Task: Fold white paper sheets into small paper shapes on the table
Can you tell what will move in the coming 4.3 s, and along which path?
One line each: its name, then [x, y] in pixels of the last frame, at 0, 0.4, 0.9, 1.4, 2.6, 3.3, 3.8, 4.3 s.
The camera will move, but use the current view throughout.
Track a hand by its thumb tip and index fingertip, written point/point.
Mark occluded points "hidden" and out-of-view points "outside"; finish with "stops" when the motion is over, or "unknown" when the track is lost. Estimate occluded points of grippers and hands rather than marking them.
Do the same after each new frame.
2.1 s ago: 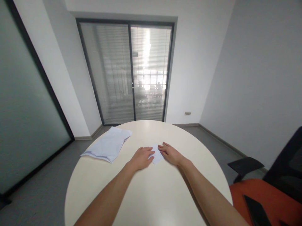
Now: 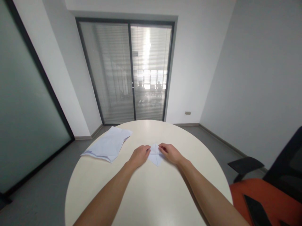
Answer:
folded white paper boat: [155, 155] [155, 154] [156, 156] [156, 156] [158, 157] [156, 157] [155, 145] [156, 147]
left hand: [150, 150]/[151, 150] [148, 152]/[152, 144] [149, 152]/[154, 149] [149, 153]/[154, 152] [154, 155]/[155, 155] [152, 150]/[152, 149] [148, 143]/[148, 144] [146, 148]/[149, 148]
right hand: [159, 148]/[158, 150] [160, 150]/[155, 145] [160, 151]/[155, 148] [162, 153]/[158, 153] [163, 150]/[163, 150] [157, 149]/[156, 142] [157, 151]/[159, 138] [165, 149]/[158, 148]

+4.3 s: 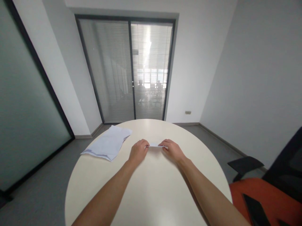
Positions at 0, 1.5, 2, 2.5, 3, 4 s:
left hand: [146, 147]/[149, 147] [150, 149]/[152, 147] [150, 152]/[154, 145] [151, 153]/[154, 150] [152, 153]/[155, 151] [151, 152]/[150, 152]
right hand: [165, 148]/[159, 147] [160, 149]/[162, 153] [161, 150]/[156, 146] [159, 151]/[153, 148] [153, 155]/[153, 146] [157, 152]/[154, 146]

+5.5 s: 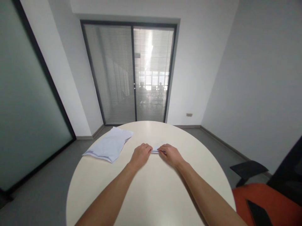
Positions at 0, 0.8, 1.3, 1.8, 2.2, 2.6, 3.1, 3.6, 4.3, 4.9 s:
left hand: [151, 150]/[152, 151] [147, 150]/[150, 150] [148, 149]/[150, 149] [150, 150]/[151, 145] [149, 150]/[150, 145] [149, 151]/[150, 150] [150, 152]/[151, 152] [151, 154]/[153, 153] [153, 157]/[155, 151] [150, 153]/[151, 153]
right hand: [160, 151]/[157, 151] [163, 150]/[160, 150] [164, 147]/[162, 146] [163, 144]/[161, 144] [161, 147]/[158, 146] [159, 152]/[155, 153] [158, 157]/[154, 158] [158, 157]/[153, 153] [156, 161]/[152, 150] [155, 159]/[154, 149]

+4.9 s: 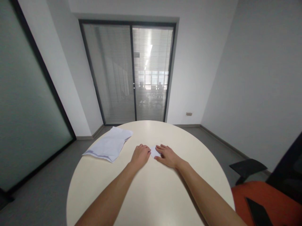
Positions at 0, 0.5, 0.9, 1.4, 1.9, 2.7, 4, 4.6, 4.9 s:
folded white paper boat: [154, 153] [155, 153] [155, 153] [154, 152] [155, 150] [154, 148] [156, 150] [155, 146] [154, 144]
left hand: [150, 152]/[151, 152] [153, 154]/[153, 152] [152, 154]/[153, 151] [154, 156]/[154, 151] [154, 155]/[153, 150] [150, 146]/[152, 143] [151, 145]/[153, 145] [146, 142]/[147, 142] [143, 141]/[144, 140]
right hand: [155, 158]/[154, 148] [156, 159]/[154, 149] [156, 160]/[154, 148] [158, 155]/[155, 147] [159, 154]/[158, 150] [159, 148]/[156, 141] [160, 146]/[158, 143] [166, 144]/[164, 139] [167, 144]/[165, 138]

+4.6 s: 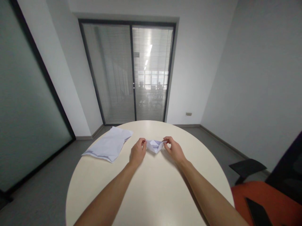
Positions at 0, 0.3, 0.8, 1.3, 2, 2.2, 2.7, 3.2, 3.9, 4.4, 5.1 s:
left hand: [146, 142]/[146, 142] [143, 141]/[143, 140] [142, 140]/[142, 139] [146, 142]/[147, 141] [153, 149]/[156, 149] [153, 148]/[155, 148] [151, 149]/[153, 148] [152, 153]/[154, 151] [154, 156]/[154, 150] [154, 156]/[156, 150] [151, 152]/[150, 147]
right hand: [165, 144]/[164, 139] [167, 144]/[165, 138] [166, 147]/[162, 141] [159, 150]/[158, 139] [157, 150]/[155, 145] [157, 149]/[155, 149] [158, 151]/[154, 143] [156, 153]/[153, 151] [159, 151]/[160, 145] [157, 153]/[158, 146] [160, 151]/[160, 146]

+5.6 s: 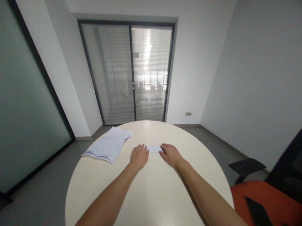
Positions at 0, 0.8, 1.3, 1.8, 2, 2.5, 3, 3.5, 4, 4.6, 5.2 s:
folded white paper boat: [154, 149] [155, 149] [156, 148] [155, 146] [157, 141] [177, 132] [175, 130] [174, 128] [177, 130] stops
white paper sheet: [109, 144] [109, 144] [109, 144] [109, 144] [109, 144] [109, 144] [109, 144] [109, 144] [110, 144] [111, 144] [141, 142]
left hand: [148, 150]/[147, 148] [147, 151]/[149, 143] [146, 148]/[149, 146] [145, 148]/[147, 147] [146, 149]/[148, 140] [148, 152]/[146, 143] [147, 150]/[147, 142] [144, 147]/[144, 139] [133, 146]/[128, 139] [132, 145]/[126, 136] [153, 153]/[156, 151]
right hand: [160, 151]/[160, 147] [161, 152]/[159, 146] [163, 151]/[160, 144] [166, 147]/[164, 145] [169, 144]/[167, 142] [186, 137]/[184, 134] [181, 137]/[180, 136] [179, 135]/[179, 133] [174, 142]/[174, 138] [174, 144]/[174, 141] [173, 136]/[173, 132]

